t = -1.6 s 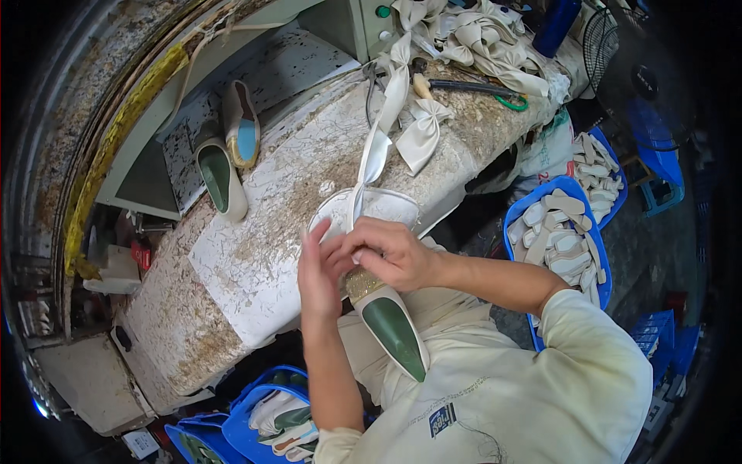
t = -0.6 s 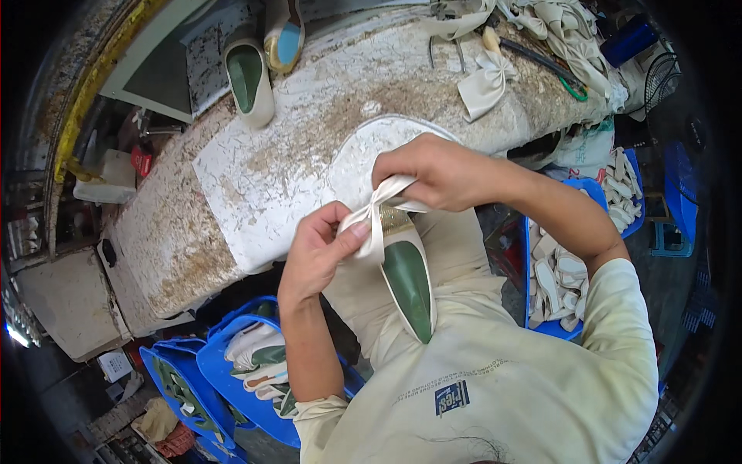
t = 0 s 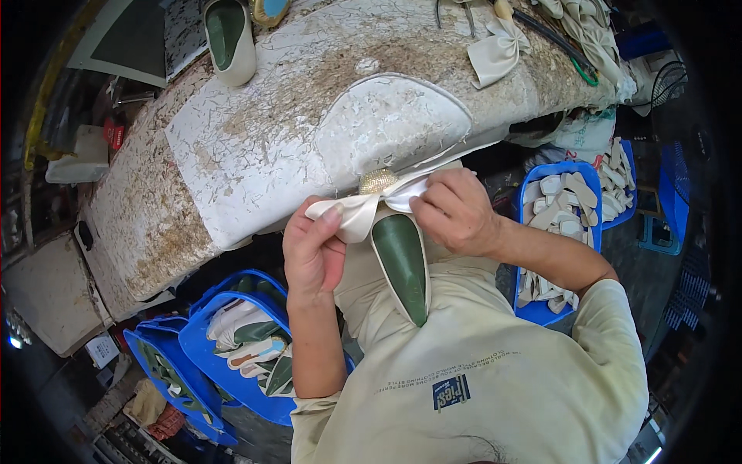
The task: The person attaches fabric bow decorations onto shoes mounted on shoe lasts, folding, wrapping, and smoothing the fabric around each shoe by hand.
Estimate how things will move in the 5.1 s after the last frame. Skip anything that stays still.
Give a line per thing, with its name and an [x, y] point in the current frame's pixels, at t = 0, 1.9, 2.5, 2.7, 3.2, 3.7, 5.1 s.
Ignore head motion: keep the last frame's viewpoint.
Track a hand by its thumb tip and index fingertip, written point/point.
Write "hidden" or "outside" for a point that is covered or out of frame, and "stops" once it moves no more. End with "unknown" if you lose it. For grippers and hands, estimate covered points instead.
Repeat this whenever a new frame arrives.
cream shoe with gold toe on green last: [399, 253] [373, 281] [392, 264] [407, 266] [416, 268] [383, 257] [236, 367]
cream fabric bow: [380, 200] [374, 287] [384, 250] [388, 262] [399, 265] [375, 271] hidden
left hand: [324, 208]/[333, 204] [347, 232]/[362, 240] [337, 239]/[348, 237] [363, 243]/[362, 246] [378, 249]/[380, 249] [356, 242]/[356, 232] [181, 344]/[172, 359]
right hand: [428, 218]/[422, 202] [387, 275]/[402, 288] [418, 225]/[409, 234] [379, 208]/[381, 221] [395, 219]/[399, 234] [386, 288]/[396, 263] [586, 68]/[575, 42]

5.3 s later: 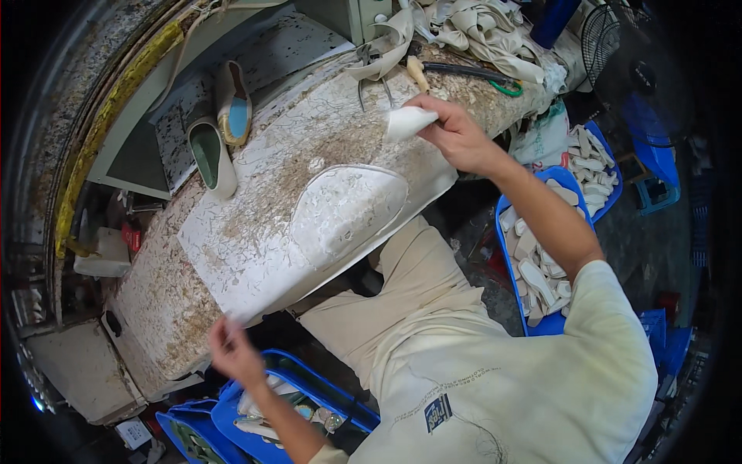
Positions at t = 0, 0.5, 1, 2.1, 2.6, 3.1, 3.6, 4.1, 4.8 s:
cream shoe with gold toe on green last: [233, 103] [233, 103] [233, 103] [324, 363] [360, 342] [347, 304] stops
cream fabric bow: [409, 121] [366, 184] [341, 260] [408, 183] [375, 215] [324, 253] [306, 293] [325, 294] [342, 296]
left hand: [232, 324]/[225, 317] [372, 241]/[357, 245] [330, 216]/[308, 208] [262, 334]/[299, 283] [350, 348]/[340, 313] [312, 291]/[306, 279] [307, 286]/[322, 287] [305, 291]/[315, 292] [336, 304]/[334, 304]
right hand: [409, 129]/[400, 127] [375, 179]/[356, 203] [351, 260]/[340, 240] [416, 155]/[406, 153] [383, 172]/[370, 176] [338, 232]/[334, 228] [335, 275]/[323, 267] [344, 286]/[340, 273] [383, 297]/[366, 286]

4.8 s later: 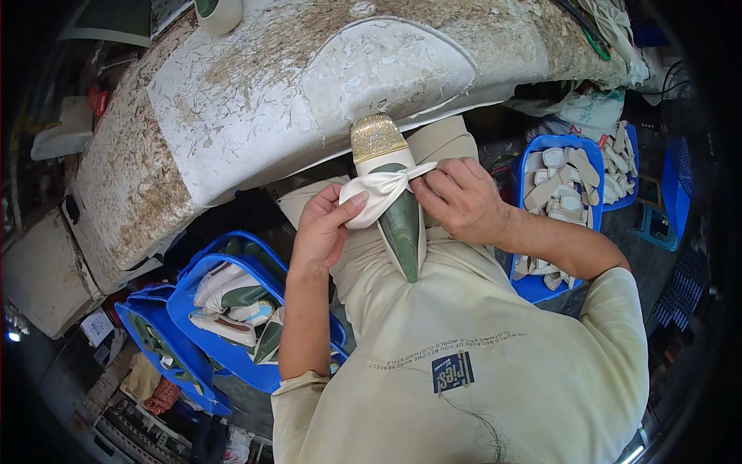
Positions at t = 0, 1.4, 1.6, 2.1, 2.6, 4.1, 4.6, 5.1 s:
cream shoe with gold toe on green last: [393, 203] [389, 192] [385, 211] [363, 248] [360, 243] [380, 244] [374, 244] [294, 267]
cream fabric bow: [386, 186] [385, 156] [384, 175] [369, 257] [356, 245] [378, 233] [355, 235] [239, 289]
left hand: [360, 197]/[357, 196] [342, 139]/[354, 135] [342, 148]/[365, 141] [324, 183]/[343, 207] [320, 182]/[335, 202] [363, 204]/[365, 182] [332, 198]/[336, 195] [229, 283]/[220, 274]
right hand: [438, 204]/[420, 180] [405, 124]/[390, 126] [403, 142]/[393, 144] [376, 239]/[382, 237] [382, 239]/[391, 245] [385, 203]/[395, 177] [383, 273]/[381, 257] [313, 357]/[292, 327]

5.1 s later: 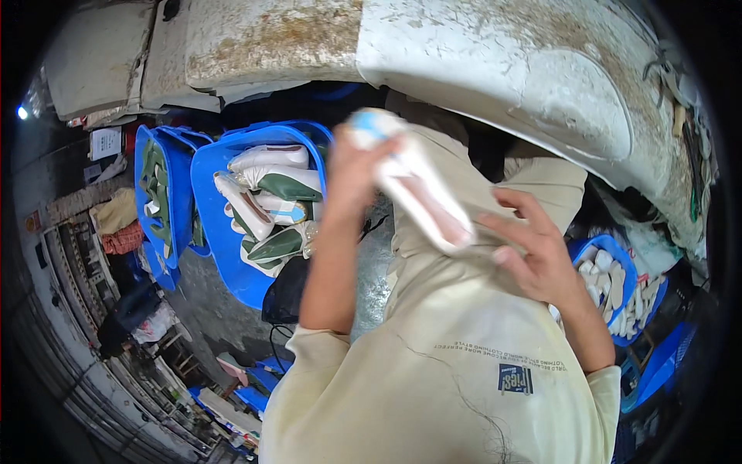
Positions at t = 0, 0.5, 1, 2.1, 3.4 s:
cream shoe with gold toe on green last: [412, 183] [218, 164] stops
cream shoe with gold toe on green last: outside outside hidden [537, 208] [537, 208]
cream fabric bow: hidden hidden hidden [671, 118] [567, 175]
left hand: [398, 139]/[379, 127] [176, 130]/[183, 141] unknown
right hand: [491, 259]/[493, 214] [633, 201]/[637, 190] unknown

